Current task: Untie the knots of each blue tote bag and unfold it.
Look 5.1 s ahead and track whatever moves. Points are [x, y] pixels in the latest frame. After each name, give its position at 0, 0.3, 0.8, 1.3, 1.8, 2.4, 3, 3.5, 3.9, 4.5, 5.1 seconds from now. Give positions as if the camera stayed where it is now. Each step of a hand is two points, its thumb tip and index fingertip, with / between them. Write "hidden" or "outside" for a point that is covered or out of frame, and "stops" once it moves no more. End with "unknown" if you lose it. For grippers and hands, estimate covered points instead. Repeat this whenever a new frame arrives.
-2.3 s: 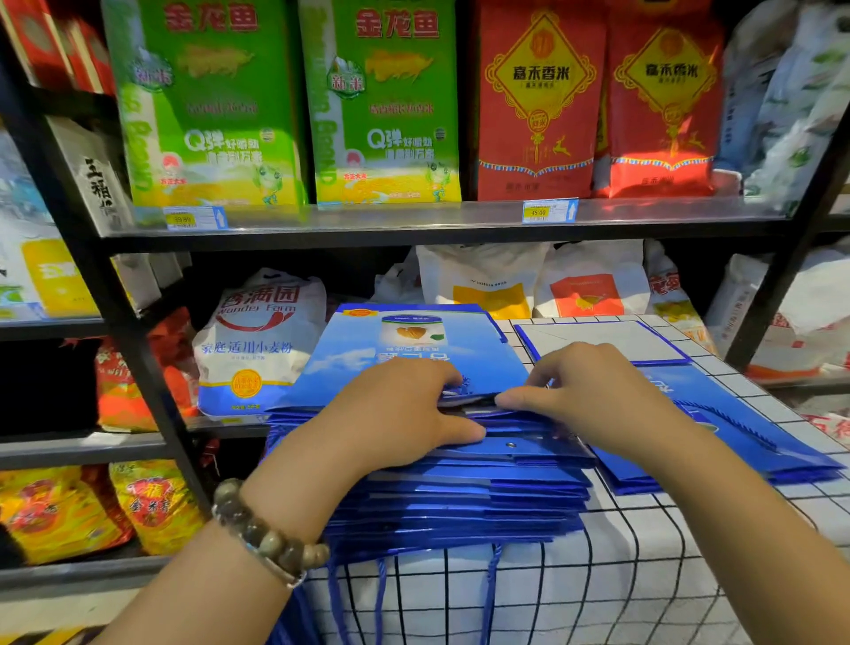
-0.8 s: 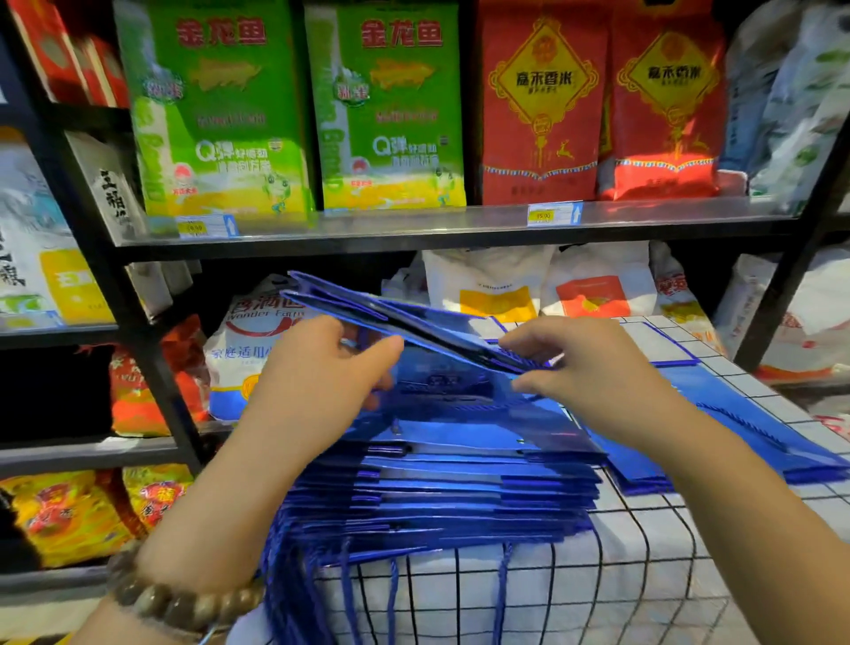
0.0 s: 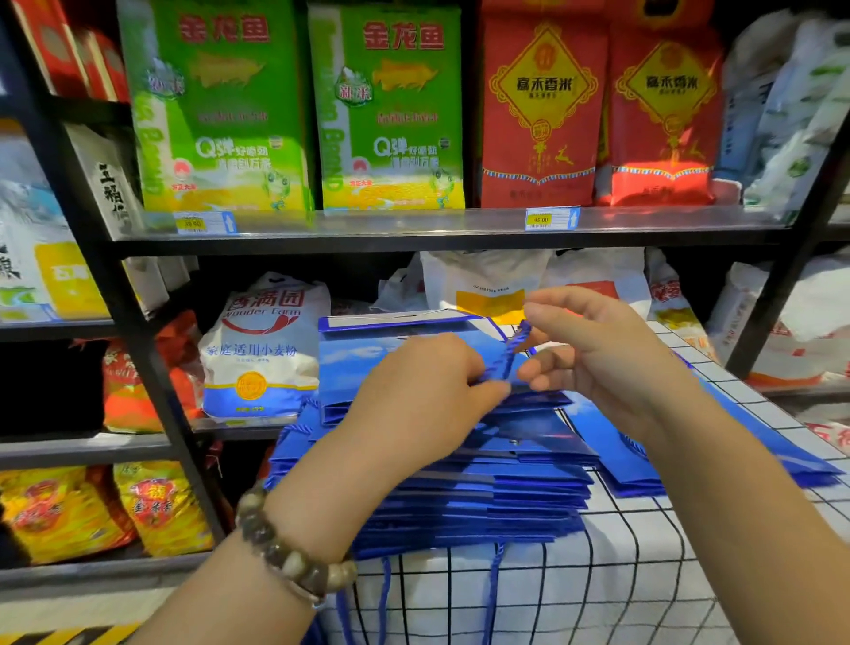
blue paper tote bag with rope handles: [398, 356] [399, 368] [378, 369] [384, 359] [372, 356] [371, 362] [384, 354] [400, 352] [396, 352] [403, 359] [431, 359]
left hand: [506, 380]/[458, 409] [449, 290]/[441, 332] [400, 275]/[406, 303] [384, 366]/[382, 384] [384, 371]/[385, 374] [388, 406]/[380, 379] [356, 367]/[366, 362] [356, 361]/[357, 364] [369, 364]/[356, 388] [392, 348]/[391, 334] [364, 368]/[336, 380]
right hand: [516, 310]/[517, 305] [441, 363]/[439, 365] [408, 345]/[411, 351] [401, 334]/[426, 289] [381, 370]/[382, 373] [386, 378]/[379, 382] [395, 376]/[371, 376] [397, 366]/[384, 377] [401, 375]/[396, 373] [416, 395]/[416, 394] [507, 365]/[540, 382]

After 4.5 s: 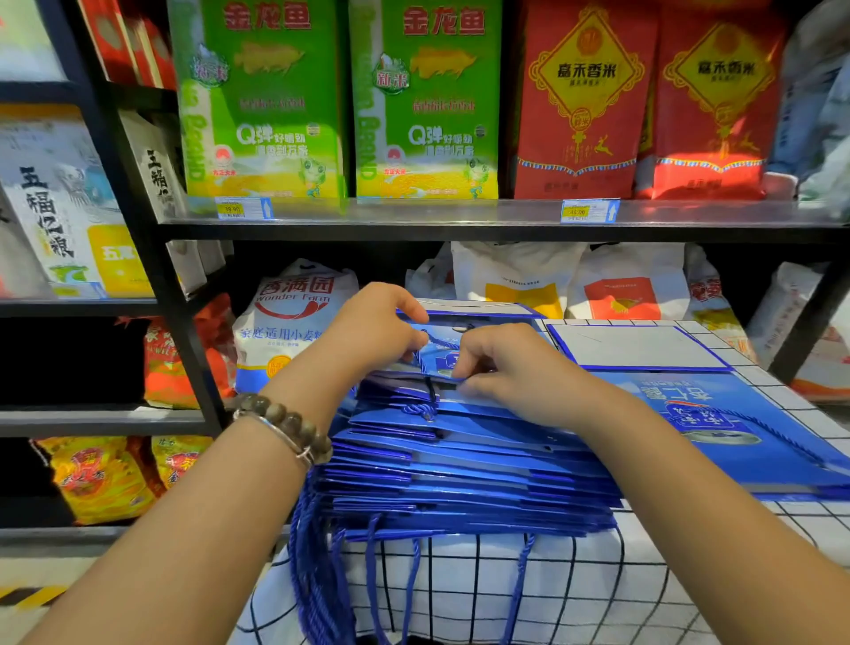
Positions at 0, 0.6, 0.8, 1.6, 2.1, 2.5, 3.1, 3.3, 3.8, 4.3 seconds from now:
blue paper tote bag with rope handles: [445, 346] [468, 348] [478, 344] [723, 388] [704, 394] [691, 392] [701, 394] stops
blue paper tote bag with rope handles: hidden hidden hidden [529, 368] [529, 368] [529, 368] [529, 368] [529, 368] [466, 362] [462, 365]
left hand: [427, 336]/[426, 322] [398, 354]/[370, 365] [407, 340]/[386, 323] [644, 398]/[616, 373] [691, 422]/[649, 381] [716, 444]/[667, 408] [667, 344]/[621, 365] [487, 316]/[452, 326] [389, 339]/[371, 335] [394, 345]/[393, 350]
right hand: [450, 384]/[452, 382] [539, 358]/[574, 377] [546, 344]/[586, 367] [789, 389]/[813, 405] [740, 387]/[745, 375] [688, 412]/[701, 387] [636, 343]/[634, 323] [525, 350]/[514, 338] [422, 411]/[402, 393] [433, 379]/[421, 360]

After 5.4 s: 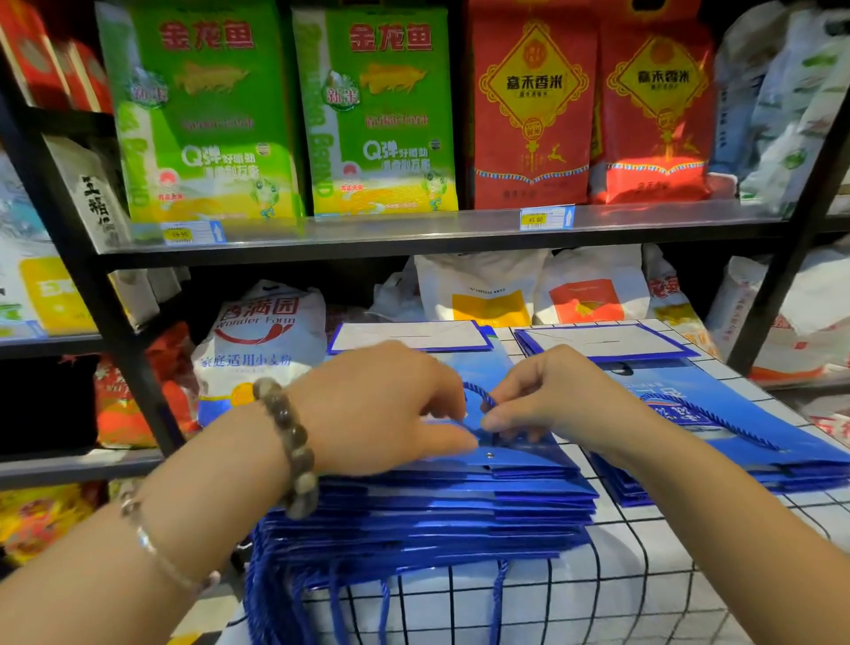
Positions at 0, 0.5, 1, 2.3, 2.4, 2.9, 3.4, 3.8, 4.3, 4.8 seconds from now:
blue paper tote bag with rope handles: [414, 392] [419, 392] [419, 394] [418, 380] [417, 378] [417, 379] [426, 389] [469, 261] [386, 333] [409, 364]
left hand: [482, 428]/[472, 406] [488, 450]/[470, 422] [488, 426]/[459, 416] [505, 405]/[496, 387] [510, 409]/[499, 383] [482, 402]/[479, 382] [524, 455]/[487, 415] [476, 298]/[492, 283] [352, 311]/[369, 297] [409, 386]/[421, 375]
right hand: [473, 424]/[481, 419] [472, 440]/[489, 441] [464, 423]/[491, 455] [498, 439]/[499, 450] [498, 444]/[503, 454] [500, 438]/[503, 453] [516, 406]/[565, 429] [524, 265]/[487, 249] [423, 437]/[404, 323] [467, 399]/[502, 375]

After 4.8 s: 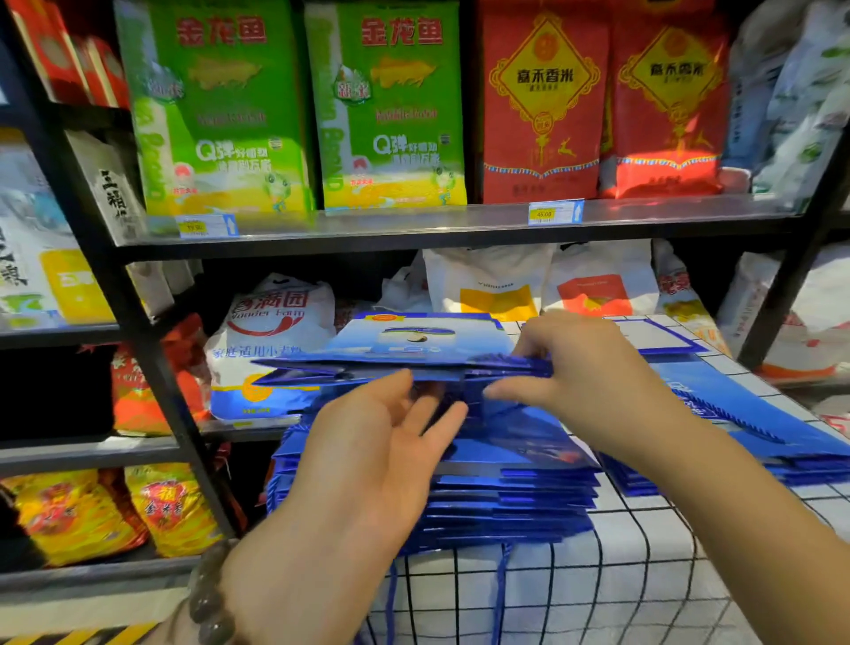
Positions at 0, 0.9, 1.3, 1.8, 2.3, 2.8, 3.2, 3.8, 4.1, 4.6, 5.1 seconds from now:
blue paper tote bag with rope handles: [418, 346] [424, 360] [422, 371] [407, 369] [408, 370] [409, 370] [409, 372] [412, 364] [413, 361] [419, 361] [423, 362]
left hand: [418, 373]/[429, 363] [516, 374]/[487, 419] [457, 274]/[446, 306] [379, 342]/[367, 364] [378, 432]/[352, 394] [377, 413]/[356, 386] [386, 423]/[373, 415] [379, 377]/[380, 365] [398, 384]/[388, 373] [404, 386]/[375, 397] [393, 383]/[374, 401]
right hand: [474, 386]/[508, 364] [538, 321]/[549, 319] [425, 407]/[443, 398] [400, 397]/[400, 385] [381, 400]/[393, 408] [378, 411]/[395, 418] [379, 410]/[385, 419] [397, 400]/[362, 382] [405, 401]/[368, 371] [408, 403]/[380, 381] [414, 409]/[411, 404]

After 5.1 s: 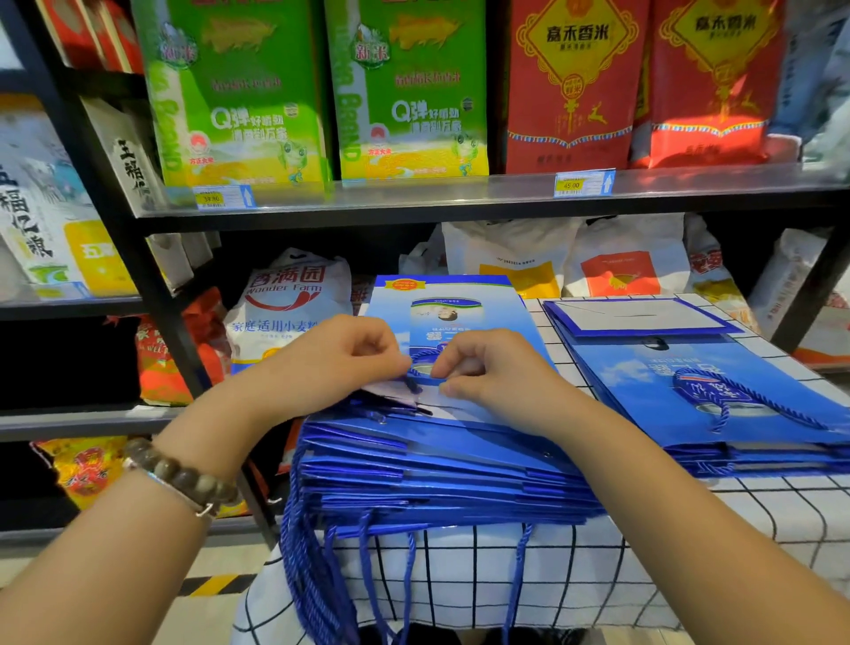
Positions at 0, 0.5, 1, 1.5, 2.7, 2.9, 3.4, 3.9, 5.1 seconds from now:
blue paper tote bag with rope handles: [445, 336] [452, 336] [452, 340] [495, 328] [694, 360] [694, 358] [683, 359] [686, 356] [691, 359]
left hand: [413, 357]/[395, 376] [410, 353]/[407, 332] [388, 351]/[362, 363] [437, 338]/[423, 323] [654, 384]/[619, 390] [690, 388]/[641, 382] [692, 414]/[644, 373] [716, 383]/[665, 337] [404, 366]/[413, 339]
right hand: [435, 384]/[432, 379] [435, 403]/[433, 398] [520, 331]/[537, 342] [551, 326]/[591, 338] [747, 377]/[780, 371] [734, 364]/[754, 336] [703, 398]/[718, 364] [706, 384]/[719, 353] [420, 422]/[423, 404]

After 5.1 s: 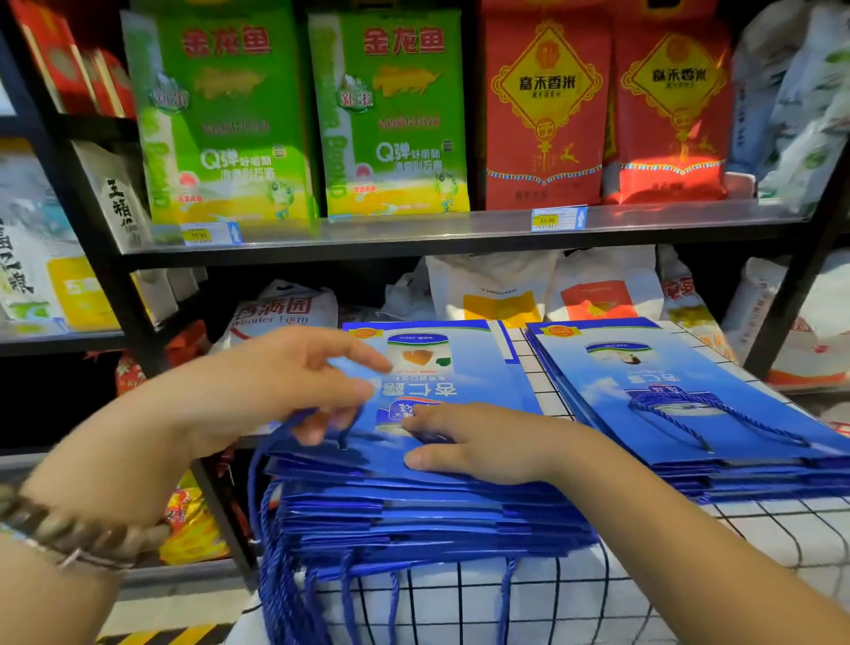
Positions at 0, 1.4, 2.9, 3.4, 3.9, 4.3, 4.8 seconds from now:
blue paper tote bag with rope handles: [414, 396] [418, 393] [416, 383] [419, 377] [421, 383] [420, 387] [425, 390]
left hand: [384, 403]/[393, 376] [481, 410]/[488, 430] [507, 438]/[477, 456] [501, 428]/[492, 413] [503, 413]/[463, 448] [525, 434]/[524, 410] [521, 472]/[493, 433]
right hand: [402, 458]/[407, 439] [483, 397]/[477, 393] [500, 445]/[478, 446] [508, 442]/[495, 431] [518, 448]/[516, 447] [522, 452]/[539, 462] [531, 433]/[553, 419]

